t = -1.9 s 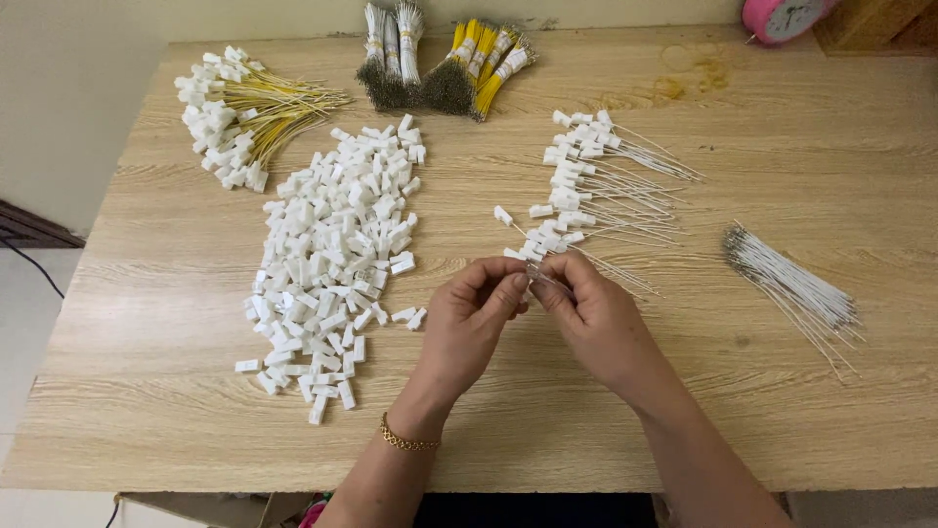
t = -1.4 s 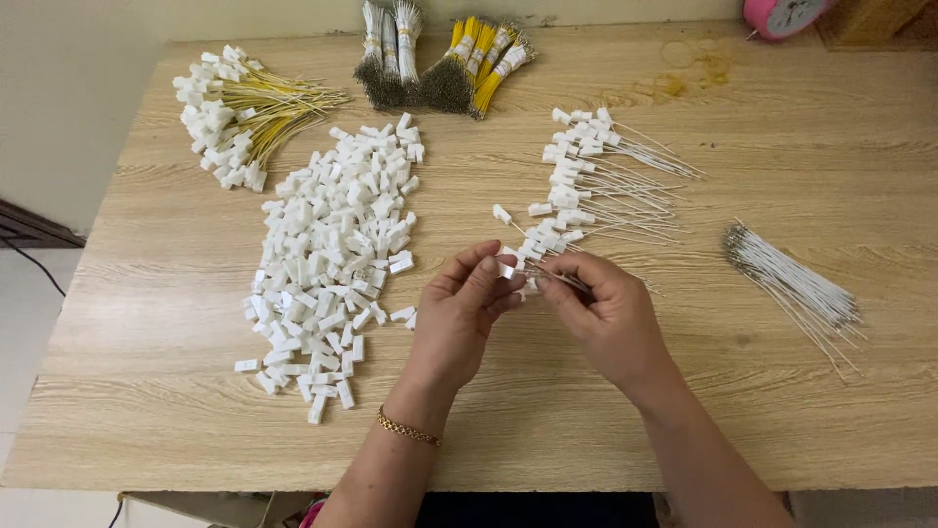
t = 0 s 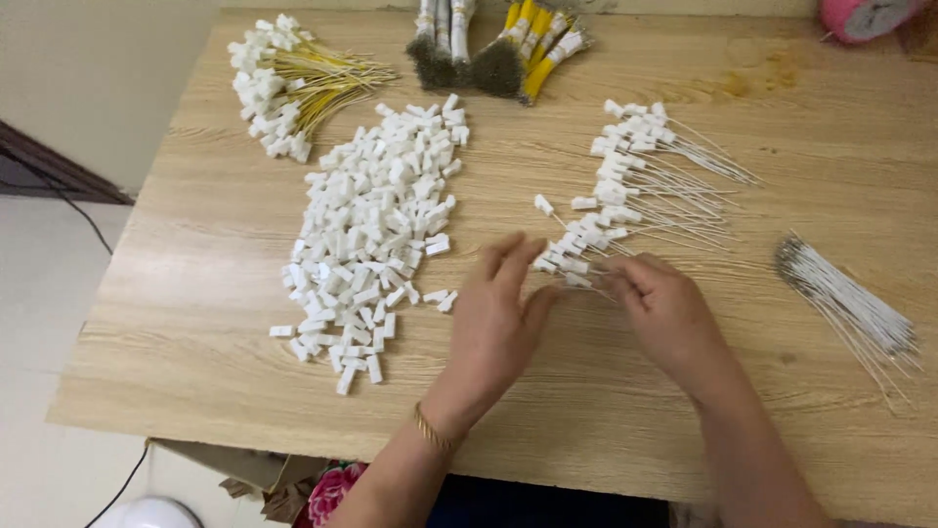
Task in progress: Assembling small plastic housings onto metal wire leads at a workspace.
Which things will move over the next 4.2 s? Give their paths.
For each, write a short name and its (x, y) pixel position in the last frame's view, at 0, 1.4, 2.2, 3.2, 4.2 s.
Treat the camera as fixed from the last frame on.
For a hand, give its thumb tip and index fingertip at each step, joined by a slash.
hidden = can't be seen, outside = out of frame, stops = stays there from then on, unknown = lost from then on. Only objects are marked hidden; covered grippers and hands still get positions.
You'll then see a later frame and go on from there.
white plastic housing: hidden (539, 269) (565, 289) hidden hidden
white plastic housing: hidden (516, 210) (516, 210) (515, 211) (551, 273)
few white wire leads: (608, 273) (595, 281) (604, 293) (627, 252) (599, 282)
left hand: (551, 287)/(540, 252) (526, 271)/(542, 257) (545, 284)/(562, 281) (538, 221)/(523, 192) (527, 255)/(555, 266)
right hand: (614, 283)/(605, 270) (578, 286)/(572, 274) (586, 299)/(588, 286) (623, 259)/(618, 254) (586, 288)/(584, 279)

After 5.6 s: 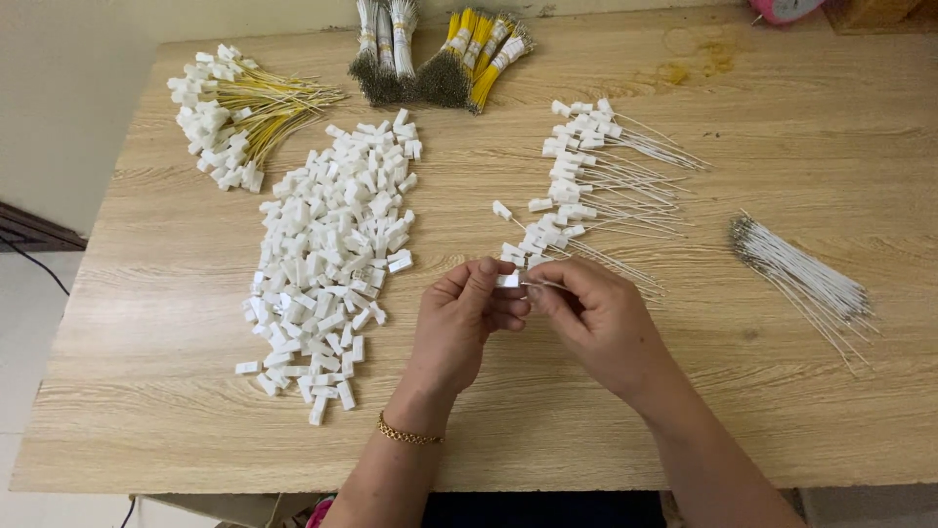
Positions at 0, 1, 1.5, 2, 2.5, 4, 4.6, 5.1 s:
few white wire leads: (548, 285) (564, 252) (534, 282) (558, 284) (558, 281) hidden hidden hidden
small bunch of white wire leads: hidden hidden hidden hidden hidden hidden (761, 314) (735, 285)
left hand: (484, 261)/(510, 271) (398, 280)/(404, 247) (445, 278)/(447, 253) (494, 274)/(495, 260) (491, 275)/(497, 260) (454, 286)/(463, 262) stops
right hand: (537, 293)/(534, 278) (571, 261)/(563, 237) (532, 293)/(532, 283) (542, 289)/(541, 283) (543, 289)/(549, 278) (803, 287)/(818, 285) (756, 306)/(793, 287) (757, 312)/(781, 317)

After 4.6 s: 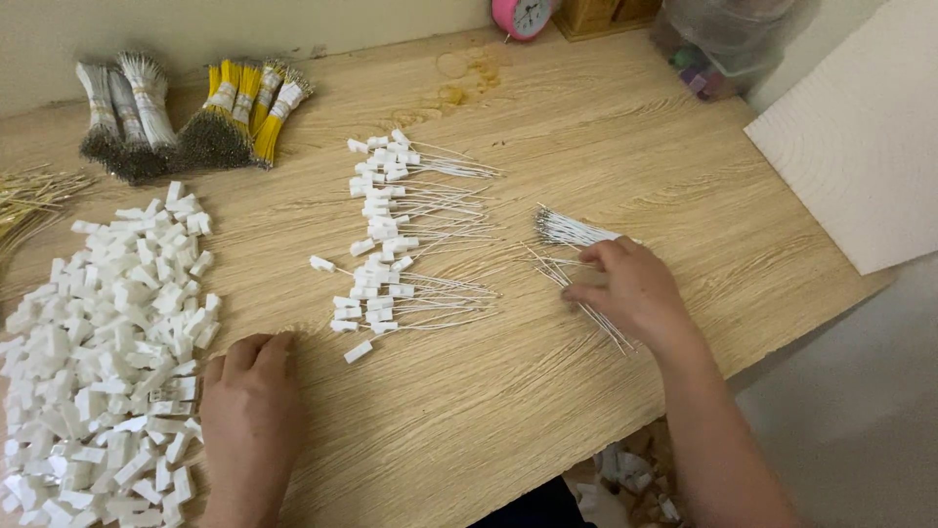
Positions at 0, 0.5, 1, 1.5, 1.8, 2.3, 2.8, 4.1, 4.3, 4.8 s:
white plastic housing: hidden hidden hidden (263, 269) (295, 265) hidden hidden (296, 328) (288, 332) (285, 333)
small bunch of white wire leads: (575, 290) (552, 270) (622, 232) (448, 295) (369, 314) (347, 242) (362, 235) (353, 306) (357, 305) (358, 314)
left hand: (284, 359)/(286, 335) (284, 358)/(285, 335) (283, 361)/(284, 334) (268, 268)/(270, 249) (311, 263)/(317, 238) (295, 259)/(305, 246) (312, 261)/(333, 253) (288, 325)/(283, 316) (291, 326)/(280, 311) (288, 331)/(284, 303)
right hand: (568, 286)/(590, 259) (574, 288)/(592, 286) (615, 217)/(606, 233) (473, 288)/(462, 299) (379, 343)/(386, 349) (329, 261)/(341, 267) (345, 258)/(345, 258) (339, 327)/(344, 308) (346, 328)/(350, 313) (348, 337)/(351, 315)

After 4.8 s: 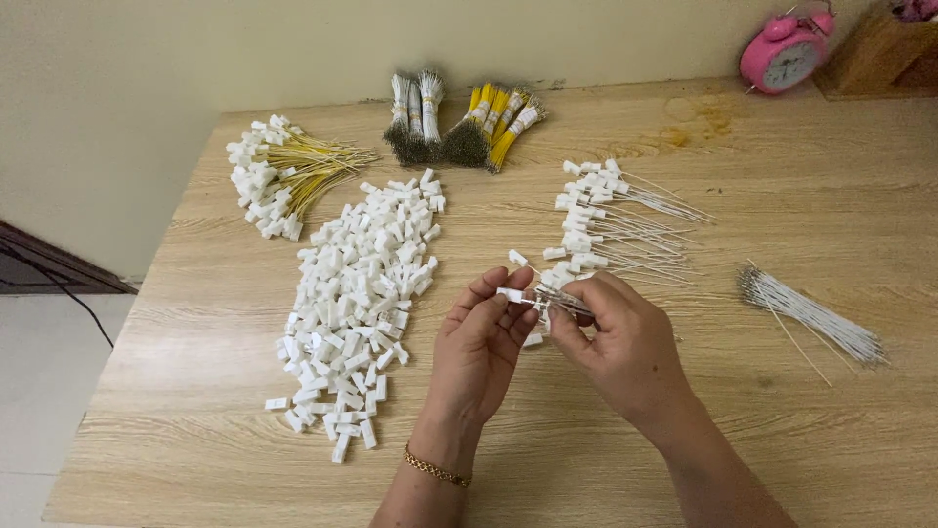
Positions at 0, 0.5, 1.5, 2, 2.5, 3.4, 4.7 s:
small bunch of white wire leads: (563, 301) (556, 306) (687, 239) (618, 292) (590, 310) (582, 311) (579, 291)
left hand: (499, 297)/(503, 274) (513, 299)/(522, 282) (526, 302)/(523, 277) (441, 272)/(436, 262) (517, 296)/(524, 283) (525, 305)/(533, 302) (522, 294)/(528, 280)
right hand: (550, 316)/(556, 300) (547, 321)/(552, 302) (670, 244)/(654, 233) (595, 303)/(587, 298) (572, 324)/(573, 316) (563, 323)/(573, 318) (563, 303)/(569, 309)

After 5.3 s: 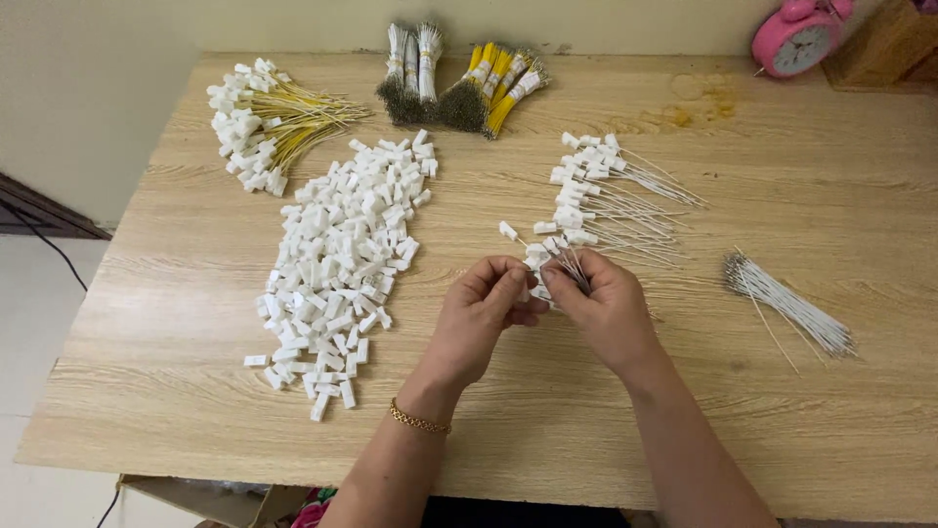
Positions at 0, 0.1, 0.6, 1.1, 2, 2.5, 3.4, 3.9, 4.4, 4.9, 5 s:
small bunch of white wire leads: (572, 268) (569, 271) (569, 282) (557, 285) (555, 284) (574, 252) (575, 281) (570, 272) (563, 279) (544, 286) (556, 279)
left hand: (517, 271)/(526, 275) (515, 271)/(527, 273) (490, 266)/(507, 260) (488, 266)/(506, 264) (511, 271)/(518, 274) (449, 265)/(410, 225) (487, 296)/(482, 283) (499, 279)/(509, 259) (485, 269)/(496, 253) (497, 274)/(503, 265) (493, 271)/(500, 265)
right hand: (549, 274)/(544, 270) (550, 274)/(544, 271) (542, 294)/(546, 283) (536, 299)/(546, 285) (538, 289)/(548, 285) (570, 259)/(570, 244) (550, 288)/(553, 289) (545, 284)/(541, 282) (536, 296)/(539, 287) stops

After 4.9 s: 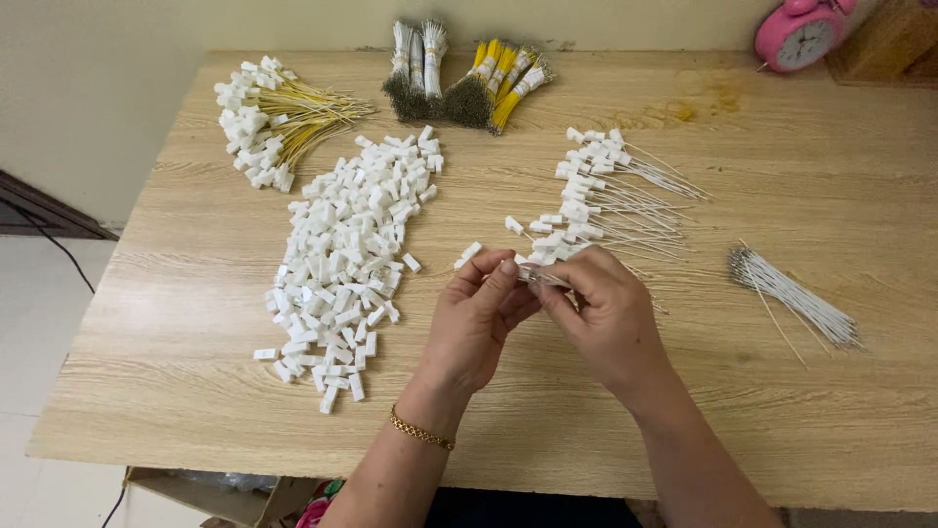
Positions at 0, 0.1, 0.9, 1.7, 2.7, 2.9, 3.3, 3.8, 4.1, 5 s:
white plastic housing: hidden hidden (462, 266) hidden (528, 275) (515, 267) (516, 281) (517, 283) (518, 282) hidden
small bunch of white wire leads: (551, 277) (563, 271) (553, 275) (570, 265) (575, 270) (579, 267) (575, 273) (564, 278) (564, 283) (586, 257)
left hand: (504, 266)/(510, 258) (500, 264)/(507, 258) (516, 267)/(523, 262) (480, 274)/(470, 248) (516, 272)/(522, 263) (517, 278)/(514, 252) (526, 286)/(523, 271) (525, 290)/(519, 277) (524, 289)/(521, 276) (533, 290)/(532, 280)
right hand: (540, 290)/(542, 278) (542, 286)/(542, 273) (546, 283)/(552, 277) (554, 279)/(554, 278) (551, 277)/(547, 275) (554, 274)/(552, 279) (551, 282)/(558, 285) (544, 289)/(545, 284) (550, 289)/(560, 291) (577, 268)/(562, 269)

